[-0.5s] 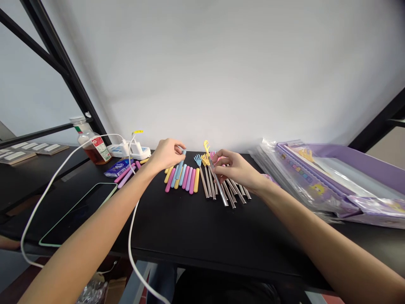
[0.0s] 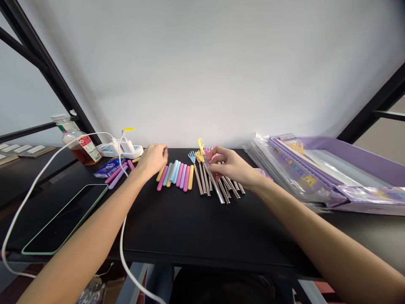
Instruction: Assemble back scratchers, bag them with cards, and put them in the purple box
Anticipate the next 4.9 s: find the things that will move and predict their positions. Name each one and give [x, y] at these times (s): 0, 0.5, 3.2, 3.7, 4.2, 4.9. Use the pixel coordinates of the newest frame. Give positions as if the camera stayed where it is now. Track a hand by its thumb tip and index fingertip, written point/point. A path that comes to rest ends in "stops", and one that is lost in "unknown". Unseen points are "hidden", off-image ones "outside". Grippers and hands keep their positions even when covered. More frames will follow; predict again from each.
yellow handle grip: [136, 160] hidden [154, 176] [154, 172] stops
pink handle grip: [115, 174] [115, 174] [158, 156] [158, 162] stops
pink handle grip: [131, 165] [131, 165] hidden [149, 163] [146, 164] [148, 170]
purple handle grip: [118, 177] [118, 177] [118, 177] [118, 177] [145, 186] [143, 173]
left hand: [166, 153]/[168, 153] [155, 162]/[157, 159] [158, 163]/[161, 161] [147, 163]/[147, 165] [144, 183]/[151, 182] [152, 161]/[149, 164]

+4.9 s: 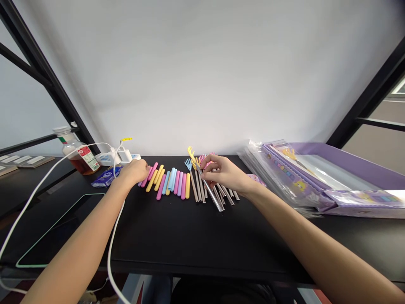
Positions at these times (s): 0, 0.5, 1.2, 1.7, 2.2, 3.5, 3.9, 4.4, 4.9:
yellow-clawed metal back scratcher: [204, 180] [203, 181] [203, 181] [203, 179] [233, 147] [255, 154] [248, 159] [240, 165] [240, 173]
yellow handle grip: [151, 181] [151, 181] [151, 181] [154, 164] [199, 159] [205, 169] [206, 168] [198, 167] [205, 171]
pink handle grip: [146, 178] hidden hidden [155, 177] stops
purple handle grip: [140, 182] hidden hidden hidden [150, 177] stops
left hand: [150, 169]/[147, 172] [157, 170]/[152, 173] [154, 177]/[151, 182] [157, 166]/[152, 175] [204, 162]/[206, 159] [209, 171]/[211, 170] [212, 171]/[211, 174] [201, 168]/[200, 170] [206, 172]/[202, 172]
right hand: [203, 179]/[203, 171] [200, 179]/[201, 170] [199, 178]/[201, 170] [200, 177]/[202, 168] [230, 147]/[230, 145] [244, 158]/[249, 155] [230, 164]/[233, 162] [238, 166]/[237, 166] [230, 173]/[237, 184]

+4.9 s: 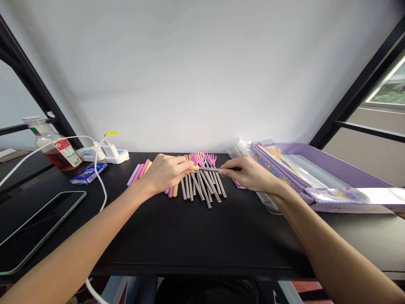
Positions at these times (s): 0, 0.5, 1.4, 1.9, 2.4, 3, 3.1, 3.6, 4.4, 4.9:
yellow-clawed metal back scratcher: [228, 171] [224, 174] [227, 147] [236, 166] [240, 162] [255, 151] [255, 152] [248, 152] [250, 154] [261, 147]
yellow handle grip: [193, 168] [197, 173] [195, 171] [212, 178] [215, 172] [239, 183] [238, 183] [236, 184] [236, 184] [240, 176]
left hand: [195, 169]/[191, 170] [201, 174]/[191, 176] [204, 164]/[201, 181] [222, 179]/[208, 190] [225, 173]/[210, 183] [213, 172]/[199, 181] [214, 174]/[199, 183] [213, 176]/[200, 184] stops
right hand: [218, 171]/[225, 182] [213, 174]/[233, 182] [247, 136]/[237, 141] [240, 144]/[251, 163] [244, 136]/[255, 159] [249, 115]/[259, 144] [247, 115]/[258, 145] [235, 121]/[249, 146] [238, 126]/[250, 151] [258, 117]/[255, 129]

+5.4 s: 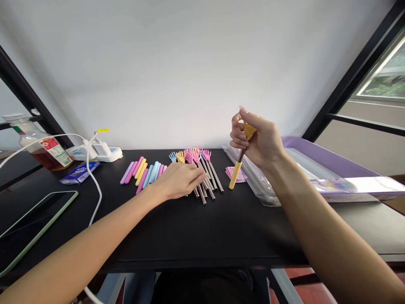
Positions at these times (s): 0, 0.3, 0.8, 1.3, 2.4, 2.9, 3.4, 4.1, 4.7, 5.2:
yellow-clawed metal back scratcher: [245, 145] [243, 145] [244, 146] [243, 148] [227, 148] [222, 149] [227, 142] [237, 132] [265, 128] [266, 123]
yellow handle grip: [235, 175] [232, 175] [232, 174] [232, 174] [226, 180] [223, 182] [228, 177] [253, 164] [279, 156] [268, 165]
clear plastic bag: hidden hidden hidden hidden hidden hidden hidden hidden [256, 167] [236, 135]
left hand: [205, 175]/[196, 181] [205, 176]/[196, 182] [207, 177]/[198, 182] [208, 177]/[198, 182] [190, 159]/[186, 164] [122, 156]/[108, 161] unknown
right hand: [239, 105]/[242, 127] [231, 105]/[250, 130] [230, 110]/[248, 131] [228, 115]/[247, 136] [207, 145]/[219, 161] [204, 147]/[215, 163] [218, 136]/[220, 148] [237, 137]/[232, 136] [265, 137]/[265, 136] [262, 132]/[264, 134]

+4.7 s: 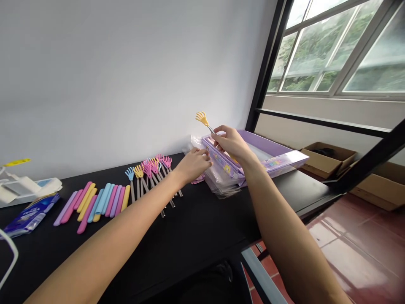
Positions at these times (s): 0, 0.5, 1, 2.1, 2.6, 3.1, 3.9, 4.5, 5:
yellow-clawed metal back scratcher: [210, 128] [208, 125] [176, 149] [170, 147] [171, 144] [162, 169] [171, 169] [173, 167] [168, 167]
yellow handle grip: [226, 151] [216, 162] [203, 178] [184, 161] [185, 158] [181, 171] hidden hidden hidden
clear plastic bag: [212, 165] [184, 140] [139, 175] [132, 176] [106, 169] [98, 192] [133, 179] [138, 175] [136, 176]
left hand: [204, 166]/[210, 166] [184, 137]/[192, 141] [136, 170]/[151, 167] [152, 178]/[158, 164] [142, 169]/[151, 159] [150, 185]/[142, 167] [147, 185]/[145, 168] [147, 180]/[151, 165] [143, 184]/[150, 165]
right hand: [212, 137]/[212, 135] [206, 133]/[209, 134] [169, 167]/[177, 159] [165, 168]/[175, 162] [168, 166]/[178, 161] [173, 178]/[177, 172] [183, 169]/[183, 170] [185, 167]/[186, 167] [180, 168]/[182, 168]

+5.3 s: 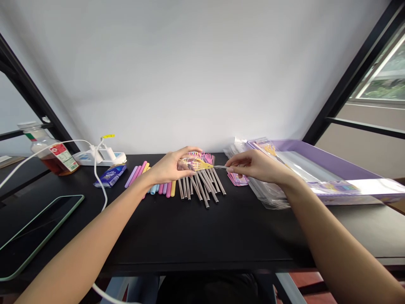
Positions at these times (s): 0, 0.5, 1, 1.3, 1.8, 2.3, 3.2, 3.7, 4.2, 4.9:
yellow-clawed metal back scratcher: [212, 166] [216, 163] [204, 171] [200, 167] [191, 170] [173, 172] [172, 167] [180, 152] [185, 147] [193, 139]
yellow handle grip: hidden hidden [229, 173] [225, 170] [212, 171] [206, 170] [203, 169] [205, 173] [206, 173] [201, 167]
clear plastic bag: [187, 163] [188, 160] [189, 170] [175, 164] [168, 171] [168, 174] [185, 168] [185, 155] [200, 165] [197, 152]
left hand: [196, 173]/[202, 153] [196, 168]/[200, 154] [202, 178]/[210, 162] [195, 169]/[192, 161] [196, 167]/[196, 166] [195, 169]/[195, 166] [200, 166]/[203, 158] [200, 166]/[208, 164] [199, 162]/[204, 148] [203, 159]/[185, 138]
right hand: [227, 170]/[227, 170] [230, 168]/[232, 171] [224, 177]/[224, 168] [225, 173]/[229, 159] [214, 169]/[225, 163] [217, 168]/[220, 167] [216, 165]/[214, 158] [214, 172]/[221, 171] [210, 173]/[210, 170] [211, 185]/[216, 176]

